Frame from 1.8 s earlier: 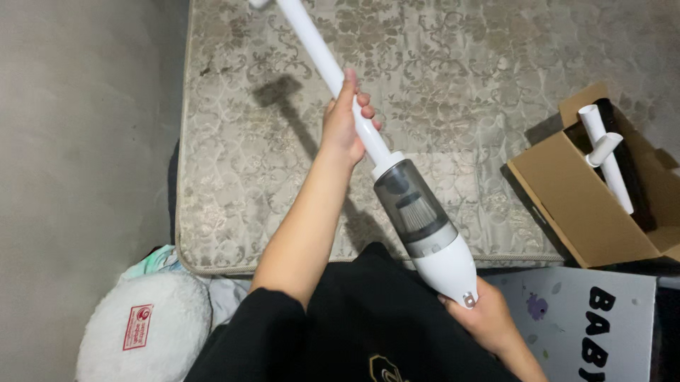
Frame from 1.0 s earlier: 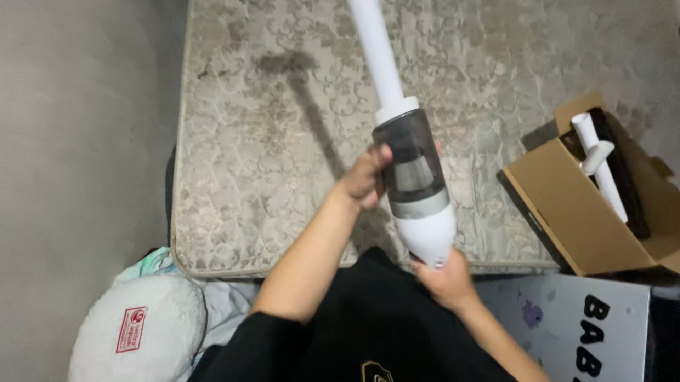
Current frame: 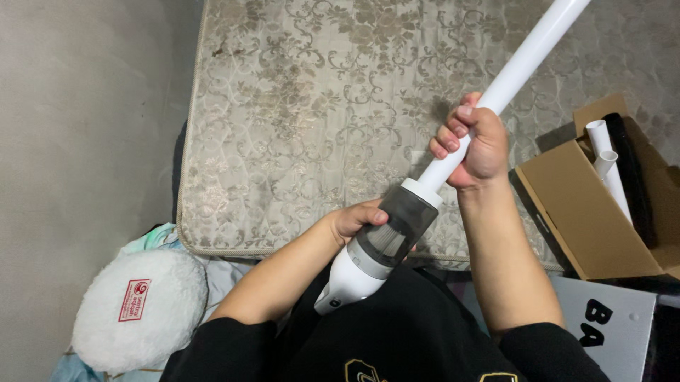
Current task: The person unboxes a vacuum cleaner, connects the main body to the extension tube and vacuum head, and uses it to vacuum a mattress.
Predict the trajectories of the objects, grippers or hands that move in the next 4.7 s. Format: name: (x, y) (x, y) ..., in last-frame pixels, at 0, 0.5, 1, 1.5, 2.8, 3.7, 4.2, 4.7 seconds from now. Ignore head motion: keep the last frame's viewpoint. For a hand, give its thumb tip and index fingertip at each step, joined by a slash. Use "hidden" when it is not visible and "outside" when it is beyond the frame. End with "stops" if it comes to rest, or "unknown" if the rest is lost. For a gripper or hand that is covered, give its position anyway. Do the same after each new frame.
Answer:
white handheld vacuum cleaner with tube and head: (405, 214) (408, 217) (413, 150) (463, 154) (408, 268) (411, 264) (431, 222) (489, 201)
left hand: (382, 217)/(418, 223) (381, 216)/(419, 230) (399, 143)/(427, 158) (448, 155)/(476, 167) (287, 254)/(290, 258) (281, 277)/(286, 280) (277, 273)/(280, 280) (290, 246)/(293, 248)
right hand: (464, 111)/(471, 108) (482, 119)/(481, 120) (434, 229)/(422, 234) (455, 273)/(456, 272) (436, 374)/outside (443, 373)/outside (464, 314)/(455, 323) (507, 286)/(495, 294)

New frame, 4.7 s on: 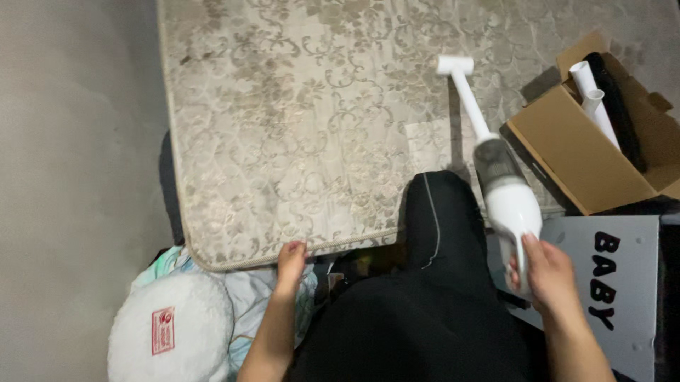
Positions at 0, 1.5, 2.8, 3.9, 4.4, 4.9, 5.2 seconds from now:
white handheld vacuum cleaner with tube and head: (496, 161) outside outside outside outside outside outside
left hand: (304, 243)/(306, 243) (328, 77)/(314, 74) (226, 39)/(220, 58) outside outside outside outside
right hand: (528, 239)/(517, 248) outside (483, 7)/(467, 39) outside outside outside outside

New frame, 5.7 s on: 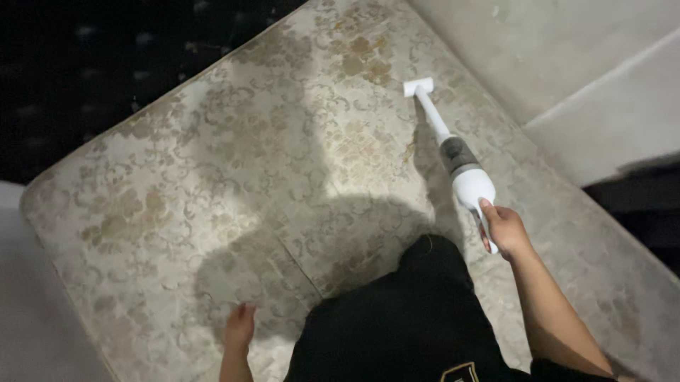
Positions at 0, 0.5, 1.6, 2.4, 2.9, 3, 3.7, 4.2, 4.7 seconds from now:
white handheld vacuum cleaner with tube and head: (456, 153) (492, 91) outside (429, 22) (367, 36) (364, 39) (335, 40) (301, 55) (277, 72)
left hand: (252, 299)/(244, 300) (340, 258)/(328, 253) (353, 264)/(333, 266) (350, 263)/(330, 265) (338, 282)/(327, 291) (337, 279)/(326, 285) (306, 153)/(298, 142) (317, 88)/(311, 47) (291, 102)/(285, 59)
right hand: (482, 200)/(478, 223) (535, 132)/(536, 157) outside/(474, 25) (469, 45)/(472, 67) (401, 59)/(407, 81) (402, 64)/(411, 87) (368, 78)/(373, 101) (334, 84)/(343, 106) (323, 97)/(333, 116)

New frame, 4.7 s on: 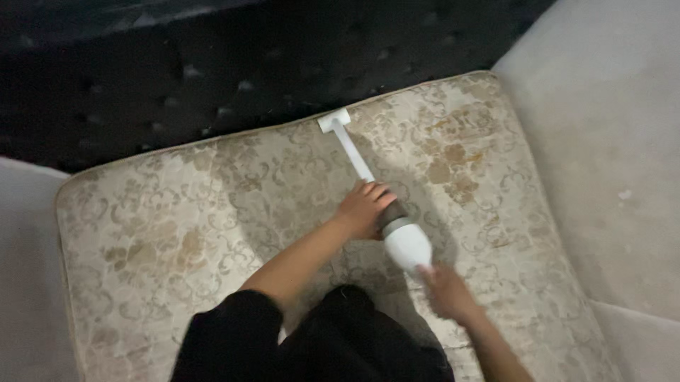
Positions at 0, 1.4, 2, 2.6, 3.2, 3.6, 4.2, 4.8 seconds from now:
white handheld vacuum cleaner with tube and head: (380, 204) (475, 174) (340, 223) (356, 205) (230, 227) (125, 219) (189, 201) (156, 246)
left hand: (382, 239)/(394, 195) (467, 236)/(498, 194) (371, 272)/(368, 226) (370, 265)/(387, 223) (265, 272)/(261, 228) (183, 250)/(161, 213) (214, 222)/(199, 187) (184, 271)/(156, 233)
right hand: (423, 263)/(423, 280) (499, 233)/(492, 257) (392, 264)/(400, 277) (399, 267)/(400, 291) (293, 264)/(303, 284) (193, 237)/(215, 249) (252, 213)/(267, 227) (217, 266)/(234, 282)

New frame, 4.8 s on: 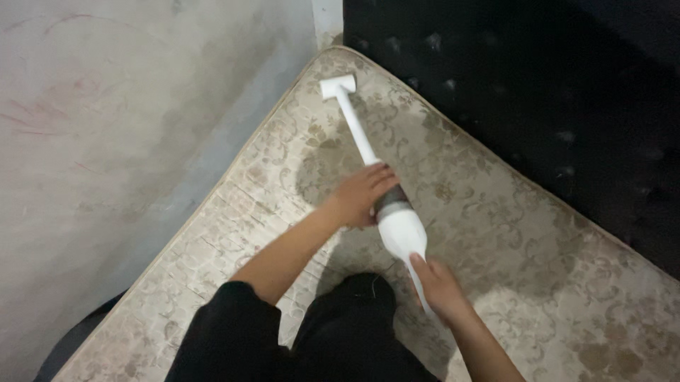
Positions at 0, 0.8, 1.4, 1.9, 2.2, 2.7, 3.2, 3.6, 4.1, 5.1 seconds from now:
white handheld vacuum cleaner with tube and head: (386, 187) (347, 210) (286, 235) (321, 186) (322, 218) (388, 313) (359, 334) (324, 235) (413, 287) (360, 134)
left hand: (375, 220)/(396, 179) (353, 197)/(367, 205) (287, 224)/(309, 228) (330, 167)/(347, 177) (323, 201)/(347, 216) (392, 310)/(392, 327) (346, 330)/(352, 338) (327, 237)/(324, 209) (419, 320)/(420, 274) (363, 135)/(360, 116)
right hand: (413, 254)/(407, 276) (392, 271)/(396, 293) (338, 291)/(348, 306) (338, 277)/(353, 258) (344, 311)/(364, 303) outside outside (337, 317)/(351, 312) outside (362, 198)/(372, 203)

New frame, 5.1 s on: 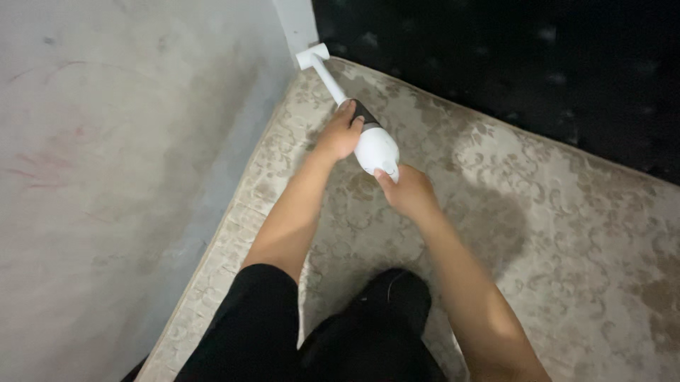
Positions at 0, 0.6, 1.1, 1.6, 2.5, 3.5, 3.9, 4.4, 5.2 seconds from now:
white handheld vacuum cleaner with tube and head: (356, 115) (435, 170) (543, 242) (625, 283) outside outside outside outside outside
left hand: (359, 118)/(350, 103) (441, 182)/(433, 154) (541, 255)/(538, 221) (612, 300)/(614, 256) outside (538, 367)/(522, 333) (538, 379)/(525, 343) (486, 366)/(480, 336) (480, 360)/(472, 332)
right hand: (375, 171)/(386, 177) (450, 244)/(452, 247) (536, 323)/(536, 330) (608, 368)/(605, 377) outside outside outside outside outside

